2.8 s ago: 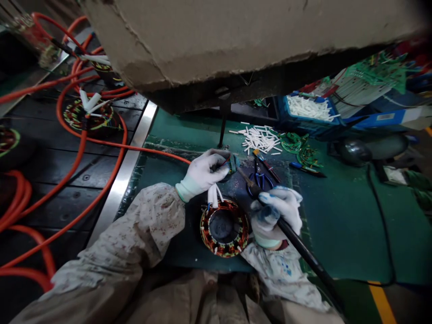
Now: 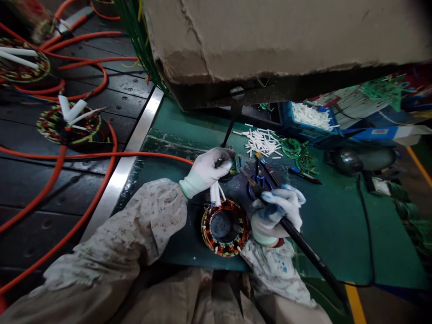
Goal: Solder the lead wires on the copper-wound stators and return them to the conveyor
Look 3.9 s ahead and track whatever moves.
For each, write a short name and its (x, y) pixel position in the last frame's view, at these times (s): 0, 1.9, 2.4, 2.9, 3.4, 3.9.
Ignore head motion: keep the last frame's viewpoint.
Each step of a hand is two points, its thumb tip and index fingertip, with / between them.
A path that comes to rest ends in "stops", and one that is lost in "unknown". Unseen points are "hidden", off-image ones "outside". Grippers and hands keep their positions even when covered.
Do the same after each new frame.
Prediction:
black soldering iron: (285, 223) hidden hidden (279, 224) (309, 188) (263, 261)
blue and black marker pen: (305, 176) (305, 176) (305, 176) (305, 176) (298, 180) (279, 296)

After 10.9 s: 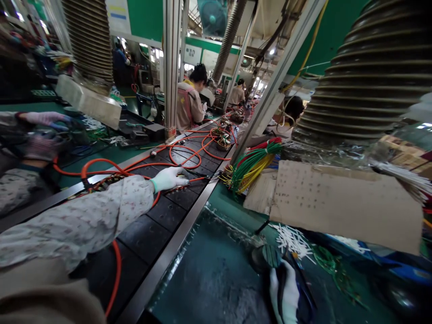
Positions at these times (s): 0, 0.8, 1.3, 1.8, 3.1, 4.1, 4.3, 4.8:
black soldering iron: (281, 279) (282, 285) (297, 291) outside (274, 274) (302, 271) (301, 274) (296, 292)
copper-wound stator with orange cable: (177, 184) (116, 256) (221, 275) (265, 307) stops
left hand: (188, 182)/(188, 177) (135, 251)/(139, 244) (221, 322)/(223, 306) (240, 255)/(232, 239) (256, 245)/(253, 241) (262, 263)/(259, 259) (263, 266)/(261, 262) (262, 271)/(257, 273)
right hand: (271, 265)/(277, 261) (277, 266)/(284, 260) (292, 281)/(293, 272) outside (252, 259)/(265, 250) (284, 254)/(295, 249) (280, 256)/(291, 252) (272, 266)/(283, 260)

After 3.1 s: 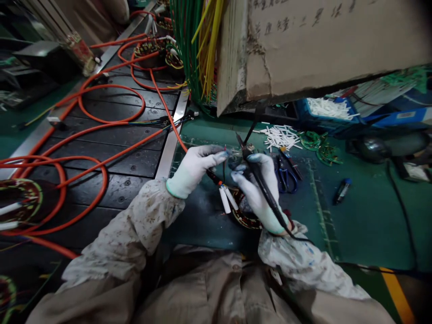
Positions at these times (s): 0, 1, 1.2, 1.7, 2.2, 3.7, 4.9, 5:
black soldering iron: (259, 177) (291, 162) (288, 166) (283, 186) (251, 201) (338, 160) (306, 172) (312, 172)
left hand: (233, 158)/(230, 156) (243, 173)/(242, 170) (245, 175)/(243, 172) (244, 181)/(241, 183) (235, 205)/(224, 193) (251, 162)/(246, 160) (258, 158)/(258, 157) (258, 159)/(257, 158)
right hand: (232, 173)/(246, 159) (269, 153)/(281, 142) (263, 157)/(277, 147) (254, 172)/(267, 161) (224, 206)/(236, 173) (335, 158)/(344, 145) (285, 162)/(292, 149) (295, 164)/(302, 153)

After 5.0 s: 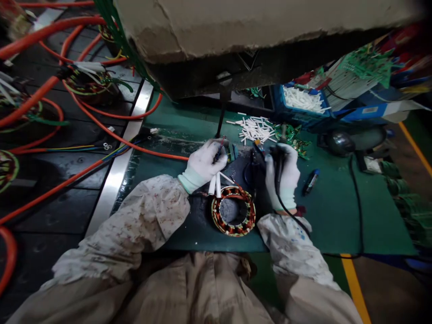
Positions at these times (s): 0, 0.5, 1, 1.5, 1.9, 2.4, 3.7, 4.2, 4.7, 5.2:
black soldering iron: (279, 168) (269, 192) (282, 205) (279, 213) (267, 190) (246, 176) (279, 205) (259, 171) (266, 188) (282, 208)
right hand: (263, 160)/(271, 149) (259, 189)/(257, 186) (262, 193)/(264, 184) (256, 199)/(253, 187) (251, 179)/(252, 171) (237, 165)/(236, 154) (260, 188)/(254, 180) (239, 162)/(247, 145) (247, 173)/(250, 164) (264, 194)/(257, 185)

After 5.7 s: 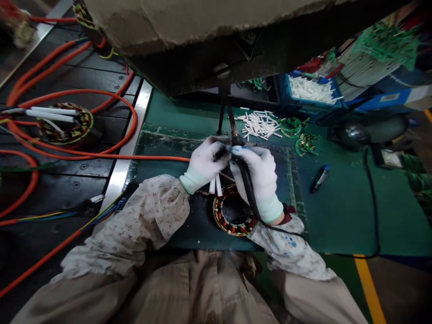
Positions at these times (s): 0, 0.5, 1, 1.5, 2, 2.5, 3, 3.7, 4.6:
black soldering iron: (245, 176) (287, 203) (287, 205) (254, 169) (265, 185) (281, 206) (282, 204) (285, 199) (282, 206)
right hand: (236, 162)/(234, 150) (269, 184)/(262, 177) (269, 191)/(259, 180) (241, 156)/(242, 143) unknown

